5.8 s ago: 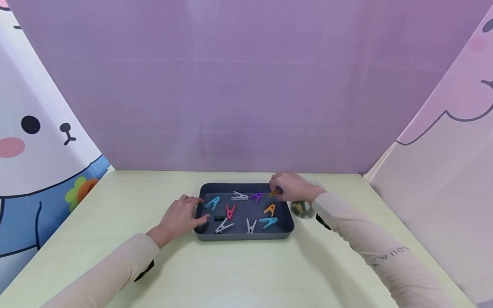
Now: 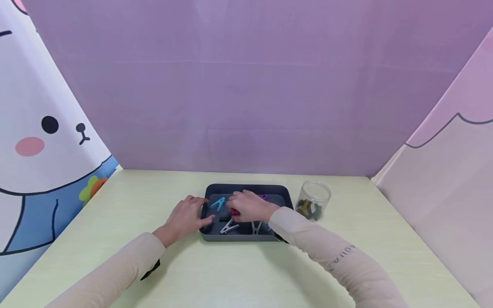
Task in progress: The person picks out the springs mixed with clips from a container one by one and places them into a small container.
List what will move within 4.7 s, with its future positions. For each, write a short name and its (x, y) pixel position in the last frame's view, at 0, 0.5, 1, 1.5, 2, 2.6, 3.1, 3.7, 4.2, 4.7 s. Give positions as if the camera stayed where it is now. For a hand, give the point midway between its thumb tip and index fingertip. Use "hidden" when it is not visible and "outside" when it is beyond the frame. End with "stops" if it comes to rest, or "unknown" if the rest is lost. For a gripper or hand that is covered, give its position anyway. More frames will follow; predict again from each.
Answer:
black spring: (225, 219) (225, 219) (224, 218) (225, 218) (226, 217) (227, 214) (232, 210) (248, 206) (266, 200) (282, 193)
right hand: (231, 217) (225, 219) (225, 220) (226, 220) (226, 219) (227, 217) (232, 211) (248, 207) (267, 202) (280, 197)

